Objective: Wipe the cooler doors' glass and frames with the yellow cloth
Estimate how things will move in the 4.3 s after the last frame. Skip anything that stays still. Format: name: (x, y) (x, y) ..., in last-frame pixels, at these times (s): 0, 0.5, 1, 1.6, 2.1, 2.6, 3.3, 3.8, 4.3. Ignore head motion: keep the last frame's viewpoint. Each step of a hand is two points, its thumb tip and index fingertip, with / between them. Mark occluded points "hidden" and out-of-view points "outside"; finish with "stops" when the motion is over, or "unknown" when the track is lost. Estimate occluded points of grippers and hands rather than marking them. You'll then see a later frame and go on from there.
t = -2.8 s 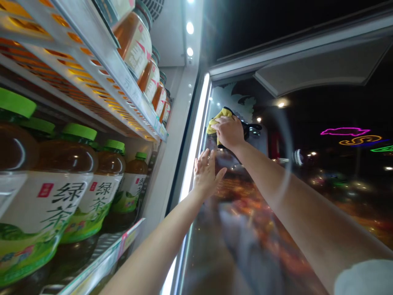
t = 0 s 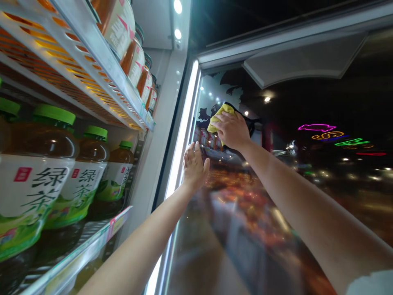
yellow cloth with black trim: (222, 117) (237, 116) (260, 121) (277, 132) (308, 134) (345, 127) (352, 125) (347, 132) (355, 136)
left hand: (207, 159)/(199, 143) (217, 159)/(208, 142) (236, 155)/(229, 137) (258, 153)/(252, 134) (272, 157)/(267, 136) (292, 153)/(290, 131) (322, 158)/(316, 134) (309, 157)/(309, 135) (335, 166)/(337, 145)
right hand: (217, 132)/(210, 127) (232, 130)/(225, 123) (254, 135)/(246, 126) (278, 143)/(265, 134) (304, 145)/(288, 133) (336, 142)/(317, 129) (337, 135)/(330, 119) (339, 139)/(334, 125) (347, 145)/(342, 130)

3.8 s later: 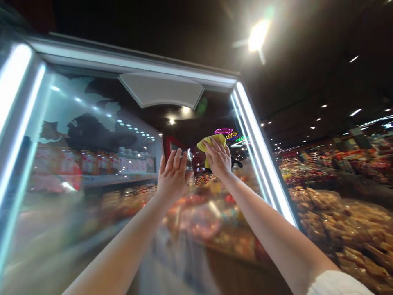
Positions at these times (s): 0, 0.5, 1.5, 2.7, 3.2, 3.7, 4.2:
yellow cloth with black trim: (211, 145) (220, 146) (230, 148) (234, 163) (232, 168) (250, 163) (239, 141)
left hand: (191, 171)/(188, 151) (212, 171)/(210, 155) (212, 171)/(207, 157) stops
right hand: (208, 151)/(205, 140) (217, 153)/(213, 143) (227, 153)/(225, 145) (229, 169)/(228, 161) (233, 175)/(226, 167) (248, 169)/(243, 161) (238, 145)/(234, 138)

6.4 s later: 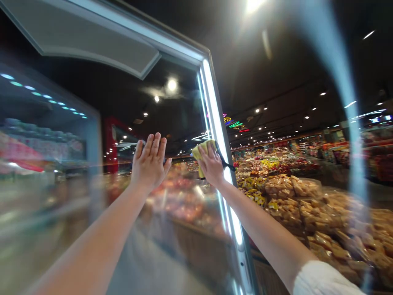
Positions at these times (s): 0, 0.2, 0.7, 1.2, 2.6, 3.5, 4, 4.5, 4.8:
yellow cloth with black trim: (203, 152) (208, 159) (208, 154) (207, 150) (183, 166) (152, 178) (121, 181) (106, 184) (64, 189)
left hand: (170, 158)/(165, 138) (170, 158)/(166, 138) (171, 159)/(167, 138) (170, 159)/(166, 140) (96, 196)/(102, 168) (65, 213)/(70, 177) (11, 239)/(11, 195) (14, 240)/(9, 199) (9, 246)/(6, 201)
right hand: (202, 160)/(200, 147) (204, 165)/(202, 152) (206, 158)/(203, 146) (203, 155)/(201, 145) (175, 172)/(173, 161) (142, 183)/(138, 173) (110, 188)/(104, 175) (93, 194)/(86, 181) (53, 207)/(43, 189)

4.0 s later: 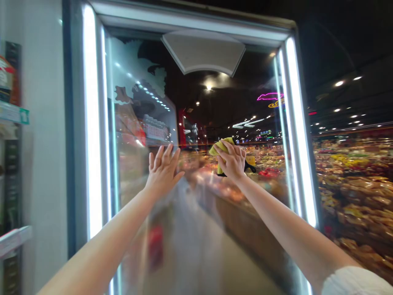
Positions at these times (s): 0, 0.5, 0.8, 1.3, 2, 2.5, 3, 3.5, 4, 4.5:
yellow cloth with black trim: (222, 150) (216, 151) (198, 150) (189, 151) (191, 158) (184, 153) (173, 150) (157, 147) (136, 144) (123, 150)
left hand: (182, 171)/(179, 150) (182, 172)/(179, 152) (181, 174)/(178, 153) (167, 181)/(160, 158) (168, 182)/(161, 160) (162, 185)/(156, 164) (150, 194)/(137, 171) (139, 196)/(124, 175) (133, 193)/(115, 171) (125, 199)/(108, 177)
right hand: (216, 153)/(212, 145) (210, 156)/(204, 148) (195, 159)/(190, 149) (185, 160)/(180, 149) (186, 166)/(179, 156) (178, 163)/(171, 154) (167, 160)/(162, 154) (151, 160)/(145, 153) (132, 159)/(122, 154) (122, 162)/(112, 161)

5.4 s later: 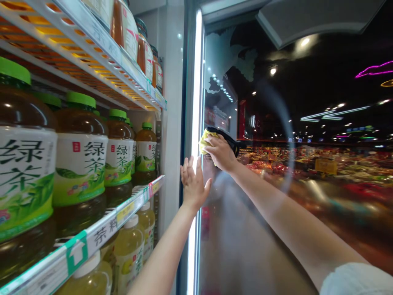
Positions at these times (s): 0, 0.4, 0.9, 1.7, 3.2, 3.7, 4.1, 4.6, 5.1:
yellow cloth with black trim: (208, 142) (216, 145) (233, 149) (265, 146) (335, 145) (375, 153) (383, 155) outside outside
left hand: (209, 178)/(200, 158) (210, 179)/(202, 160) (206, 178)/(204, 159) (236, 165)/(233, 148) (292, 167)/(295, 147) (309, 174)/(315, 153) (327, 176)/(341, 155) (349, 181)/(365, 159) (377, 186)/outside
right hand: (206, 150)/(202, 152) (216, 159)/(208, 156) (230, 165)/(221, 157) (261, 159)/(254, 147) (319, 158)/(318, 140) (352, 166)/(350, 148) (365, 168)/(360, 149) outside outside

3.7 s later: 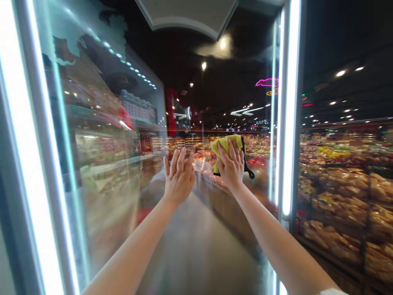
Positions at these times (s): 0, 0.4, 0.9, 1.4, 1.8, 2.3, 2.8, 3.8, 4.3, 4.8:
yellow cloth with black trim: (228, 149) (233, 150) (251, 150) (264, 153) (267, 139) (270, 135) (269, 175) (266, 166) (292, 168) (289, 124)
left hand: (191, 172)/(193, 153) (204, 171)/(208, 153) (217, 172)/(222, 154) (232, 172)/(238, 156) (239, 171)/(248, 154) (245, 173)/(254, 156) (246, 183)/(253, 167) (248, 185)/(254, 169) (264, 182)/(275, 167) (269, 166)/(281, 148)
right hand: (218, 160)/(216, 146) (226, 160)/(223, 146) (247, 160)/(241, 148) (259, 163)/(254, 151) (260, 148)/(260, 135) (263, 142)/(263, 129) (265, 184)/(266, 170) (266, 175)/(255, 168) (288, 175)/(284, 162) (288, 131)/(281, 119)

